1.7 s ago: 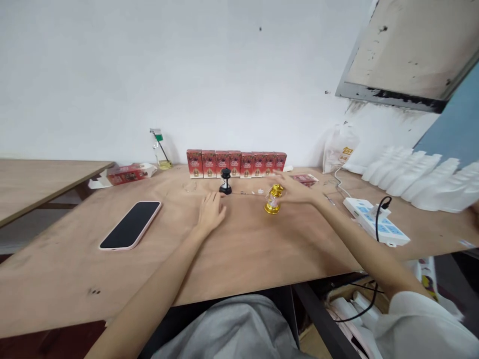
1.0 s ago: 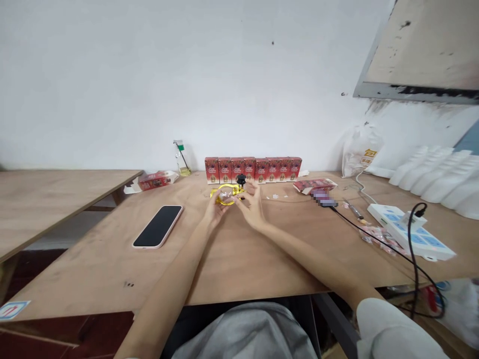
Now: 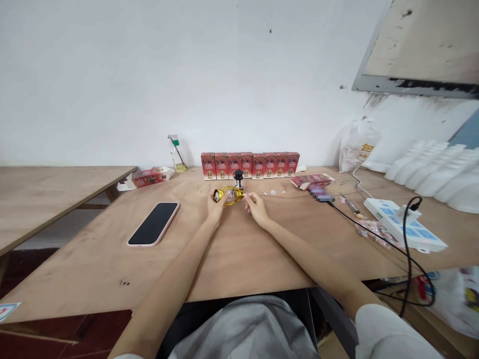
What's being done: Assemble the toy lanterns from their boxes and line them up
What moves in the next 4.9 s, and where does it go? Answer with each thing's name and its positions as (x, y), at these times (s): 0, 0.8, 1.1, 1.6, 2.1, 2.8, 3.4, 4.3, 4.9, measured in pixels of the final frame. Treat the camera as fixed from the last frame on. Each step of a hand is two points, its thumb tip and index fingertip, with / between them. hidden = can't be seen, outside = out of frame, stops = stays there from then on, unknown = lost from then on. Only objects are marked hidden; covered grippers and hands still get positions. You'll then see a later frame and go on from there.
gold toy lantern: (228, 195) (235, 198) (234, 198) (223, 193) (222, 194) (241, 204) (238, 205) (241, 208) (242, 208)
left hand: (229, 192)/(219, 192) (229, 190)/(229, 193) (230, 191)/(225, 194) (217, 188)/(217, 190) (221, 188)/(218, 188) (243, 206)/(246, 197) (239, 208)/(242, 198) (238, 213)/(242, 202) (237, 212)/(241, 203)
right hand: (245, 194)/(244, 200) (249, 191)/(249, 199) (248, 194)/(248, 201) (276, 182)/(276, 185) (273, 191)/(272, 184) (248, 207)/(251, 200) (247, 211)/(247, 199) (248, 213)/(245, 201) (259, 204)/(255, 194)

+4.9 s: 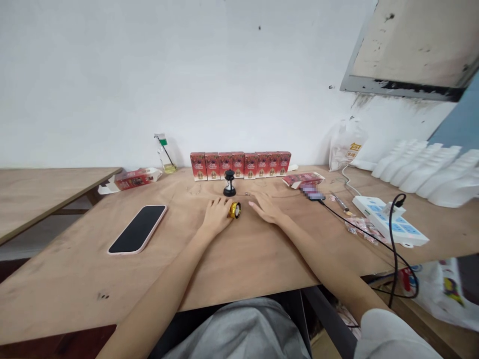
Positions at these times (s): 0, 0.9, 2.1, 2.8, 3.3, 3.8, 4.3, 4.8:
small white battery cover: (238, 209) (238, 210) hidden (253, 213) (258, 205) (264, 198) (259, 203) (260, 201)
right hand: (251, 205)/(247, 195) (240, 217)/(234, 202) (239, 213)/(243, 219) (253, 205)/(254, 205) (252, 204)/(256, 208) (263, 195)/(265, 195) (260, 200)/(266, 194) (254, 199)/(256, 196)

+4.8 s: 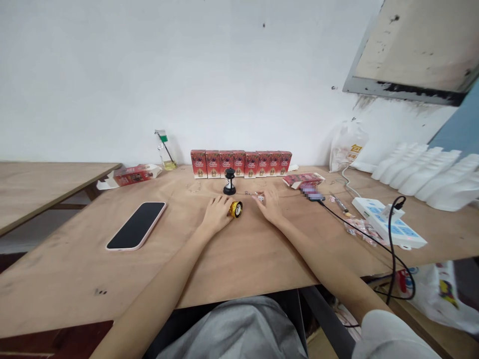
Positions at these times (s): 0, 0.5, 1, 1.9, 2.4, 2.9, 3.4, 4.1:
left hand: (230, 213)/(233, 204) (233, 212)/(232, 202) (232, 213)/(232, 205) (233, 213)/(235, 200) (232, 211)/(235, 197) (231, 207)/(230, 192) (238, 202)/(233, 194) (230, 195)/(233, 203)
right hand: (254, 198)/(256, 195) (242, 211)/(238, 199) (245, 210)/(240, 200) (241, 211)/(239, 199) (242, 209)/(239, 198) (244, 207)/(241, 203) (246, 196)/(245, 193) (239, 204)/(237, 199)

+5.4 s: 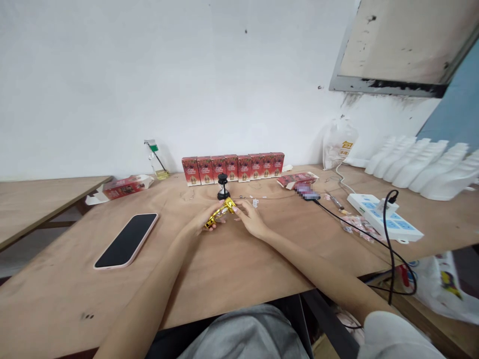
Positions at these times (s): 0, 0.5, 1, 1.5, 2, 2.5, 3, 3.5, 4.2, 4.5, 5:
gold toy lantern: (219, 213) (219, 214) (218, 215) (219, 214) (219, 215) (220, 214) (221, 215) (224, 216) (229, 211) (230, 206) (210, 201)
right hand: (233, 209)/(230, 204) (233, 211)/(232, 207) (233, 211)/(233, 206) (234, 210)/(234, 208) (237, 206)/(235, 206) (235, 207)/(236, 207) (235, 208)/(237, 208) (239, 209)/(239, 208) (242, 211)/(239, 207) (242, 210)/(239, 206) (245, 201)/(243, 201)

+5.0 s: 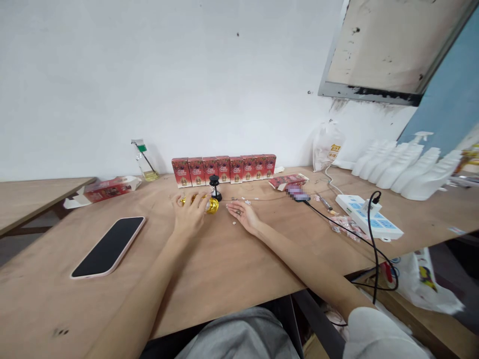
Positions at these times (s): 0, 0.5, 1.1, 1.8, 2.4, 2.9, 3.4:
gold toy lantern: (201, 203) (196, 205) (199, 204) (197, 205) (197, 204) (198, 204) (196, 195)
silver button batteries: (234, 222) (234, 222) (230, 219) hidden hidden hidden (236, 201)
left hand: (201, 208)/(212, 197) (199, 211)/(212, 207) (205, 213)/(216, 211) (201, 212)/(214, 208) (198, 214)/(212, 208) (199, 213)/(213, 208) (202, 204)/(212, 201)
right hand: (236, 203)/(234, 203) (238, 201)/(236, 201) (220, 225)/(225, 203) (226, 218)/(240, 195) (225, 203)/(238, 188) (227, 200)/(233, 184) (237, 250)/(232, 223)

